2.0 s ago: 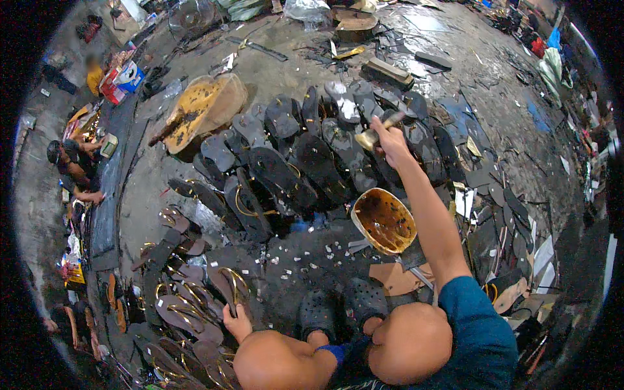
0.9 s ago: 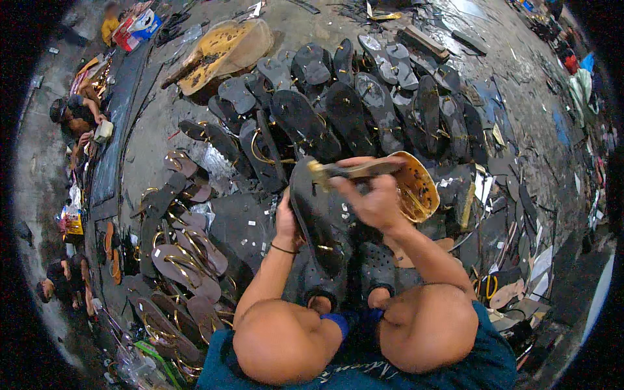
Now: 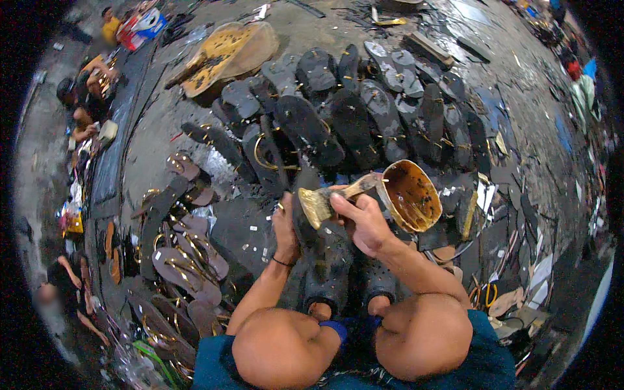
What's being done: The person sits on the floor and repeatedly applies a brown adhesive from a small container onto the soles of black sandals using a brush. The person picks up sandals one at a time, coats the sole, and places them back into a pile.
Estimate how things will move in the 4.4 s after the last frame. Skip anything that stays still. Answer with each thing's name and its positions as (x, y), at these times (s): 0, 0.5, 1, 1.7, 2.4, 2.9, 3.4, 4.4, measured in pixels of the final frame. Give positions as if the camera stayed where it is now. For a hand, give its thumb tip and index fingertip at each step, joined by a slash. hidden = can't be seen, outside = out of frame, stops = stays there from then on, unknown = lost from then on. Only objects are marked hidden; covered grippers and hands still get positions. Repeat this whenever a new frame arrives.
wooden-handled glue brush: (336, 197) (347, 182) (335, 187) (360, 168) (318, 204) (413, 199) (445, 198) (378, 188)
black-soled sandal with gold straps: (314, 226) (284, 210) (293, 162) (287, 165) (289, 173) (227, 107) stops
dark sandal with gold straps: (168, 198) (168, 198) (168, 198) (168, 198) (168, 198) (168, 198) (170, 198) (328, 238)
left hand: (283, 196)/(306, 192) (244, 205)/(279, 182) (267, 174)/(302, 167) (264, 176)/(296, 169) (264, 175)/(289, 168) (191, 165)/(180, 160) (179, 195)/(173, 187) (315, 198)/(325, 191)
right hand: (334, 198)/(327, 193) (337, 186)/(336, 175) (317, 200)/(324, 184) (326, 185)/(331, 178) (311, 211)/(313, 201) (395, 204)/(395, 197) (437, 199)/(439, 196) (370, 200)/(372, 189)

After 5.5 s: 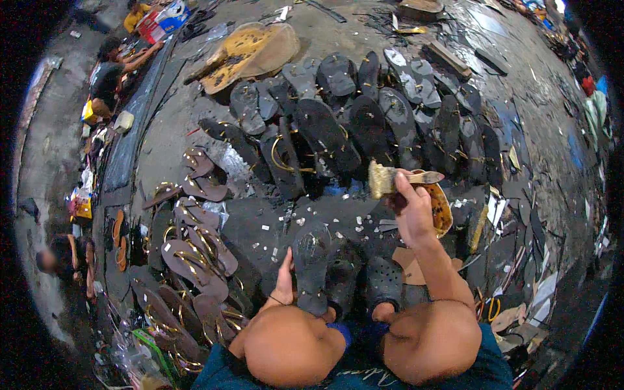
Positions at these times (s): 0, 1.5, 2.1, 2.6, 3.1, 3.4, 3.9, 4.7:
wooden-handled glue brush: (402, 179) (324, 214) (419, 213) (442, 217) (450, 194) (437, 191) (438, 236) (369, 204)
dark sandal with gold straps: (312, 265) (313, 172) (248, 105) stops
black-soled sandal with gold straps: hidden hidden (196, 159) (202, 163) (230, 217) (310, 225) (327, 226) (329, 207)
left hand: (299, 234)/(329, 240) (284, 167)/(313, 163) (238, 154)/(229, 152) (215, 182)/(213, 164) (232, 238)/(223, 221) (312, 296)/(308, 255) (344, 238)/(328, 214) (311, 197)/(327, 189)
right hand: (392, 181)/(385, 176) (322, 220)/(322, 209) (404, 211)/(403, 207) (429, 216)/(431, 213) (442, 195)/(442, 191) (431, 189)/(441, 184) (431, 241)/(430, 234) (352, 204)/(356, 192)

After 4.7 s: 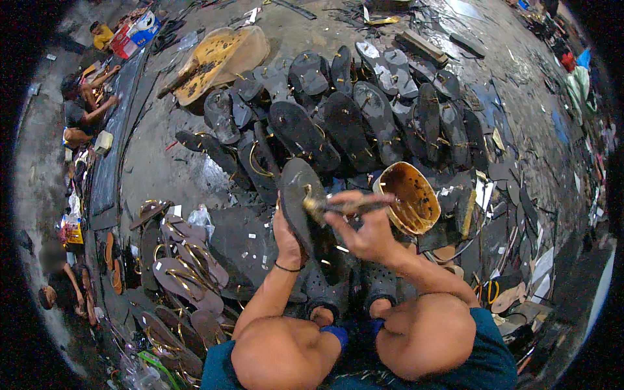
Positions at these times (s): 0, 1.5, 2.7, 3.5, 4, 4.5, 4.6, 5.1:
wooden-handled glue brush: (346, 206) (327, 204) (397, 187) (431, 223) (425, 249) (360, 187) (354, 173) (358, 176)
black-soled sandal with gold straps: (307, 213) (279, 172) (286, 76) stops
dark sandal with gold straps: hidden hidden hidden (260, 265) (315, 242) (328, 225) (324, 223) (331, 227)
left hand: (289, 205)/(304, 194) (246, 180)/(290, 174) (259, 129)/(264, 124) (284, 279)/(260, 274) (315, 263)/(299, 244) (307, 193)/(326, 188) (300, 190)/(322, 184) (293, 194)/(311, 187)
right hand: (329, 208)/(332, 195) (317, 212)/(320, 201) (389, 191)/(392, 185) (425, 223)/(436, 216) (413, 240)/(415, 229) (346, 198)/(351, 185) (340, 188)/(344, 175) (338, 189)/(342, 178)

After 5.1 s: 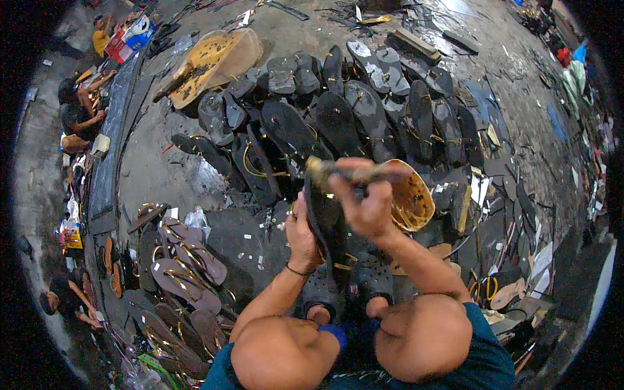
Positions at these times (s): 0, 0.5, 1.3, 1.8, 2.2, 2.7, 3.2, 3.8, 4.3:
wooden-handled glue brush: (353, 175) (358, 174) (327, 194) (337, 180) (376, 190) (389, 209) (410, 178) (432, 224) (345, 167)
dark sandal with gold straps: (327, 226) (289, 248) (278, 165) (294, 166) (244, 152) (232, 180) stops
black-soled sandal with gold straps: hidden hidden hidden hidden hidden (187, 289) (172, 280) (320, 231) (312, 221)
left hand: (289, 193)/(307, 187) (263, 237)/(305, 234) (255, 173)/(292, 165) (273, 182)/(312, 188) (227, 154)/(251, 143) (236, 211)/(235, 207) (181, 293)/(172, 284) (332, 243)/(323, 220) (284, 200)/(305, 191)
right hand: (333, 189)/(337, 177) (361, 168)/(350, 168) (317, 199)/(321, 189) (315, 204)/(320, 195) (361, 197)/(363, 189) (382, 208)/(379, 204) (404, 183)/(412, 176) (425, 223)/(423, 223) (326, 182)/(330, 169)

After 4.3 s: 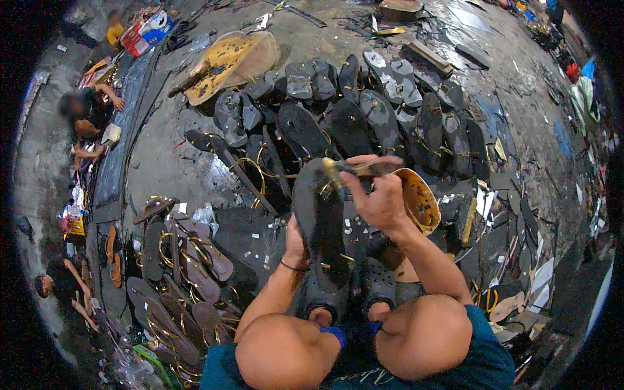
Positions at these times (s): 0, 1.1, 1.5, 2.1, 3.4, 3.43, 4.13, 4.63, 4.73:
wooden-handled glue brush: (359, 170) (346, 193) (324, 216) (325, 217) (420, 189) (419, 189) (385, 162) (360, 186) (351, 201)
black-soled sandal with gold straps: (322, 222) (297, 203) (300, 170) (293, 182) (259, 156) stops
black-soled sandal with gold straps: hidden hidden hidden hidden (253, 228) (276, 228) (325, 213) (315, 208) (327, 220)
left hand: (295, 200)/(316, 192) (268, 207)/(302, 199) (274, 178)/(314, 177) (280, 186)/(320, 184) (244, 246)/(242, 235) (274, 249)/(273, 237) (299, 184)/(318, 176) (290, 194)/(313, 186) (295, 195)/(319, 187)
right hand: (340, 183)/(343, 171) (335, 199)/(333, 196) (322, 209)/(325, 197) (315, 226)/(319, 213) (415, 189)/(424, 181) (413, 189)/(423, 180) (370, 169)/(373, 158) (341, 201)/(345, 190) (341, 207)/(344, 197)

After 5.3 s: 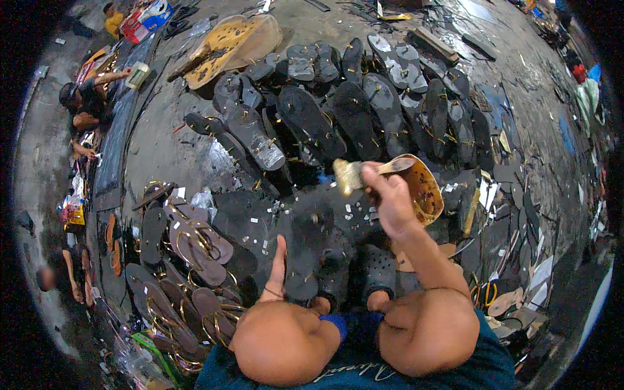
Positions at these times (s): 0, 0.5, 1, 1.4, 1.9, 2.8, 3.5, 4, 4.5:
wooden-handled glue brush: (369, 173) (316, 199) (353, 173) (361, 177) (414, 125) (446, 200) (356, 179) (361, 177) (347, 175)
black-soled sandal with gold straps: (306, 244) (310, 151) (293, 161) (298, 172) (392, 76) (340, 61) stops
black-soled sandal with gold straps: (197, 253) (197, 253) (197, 253) (197, 253) (193, 236) (319, 233) (330, 203) (320, 192) (295, 179)
left hand: (285, 216)/(320, 220) (285, 160)/(320, 162) (269, 159)/(296, 153) (272, 171)/(305, 171) (227, 250)/(206, 225) (319, 245)/(314, 232) (303, 175)/(322, 169) (290, 177)/(309, 169) (273, 171)/(306, 168)
right hand: (367, 170)/(362, 167) (316, 197)/(320, 184) (336, 181)/(342, 170) (345, 181)/(342, 181) (405, 119)/(401, 122) (439, 203)/(448, 196) (346, 187)/(349, 179) (346, 180)/(349, 174) (336, 185)/(338, 174)

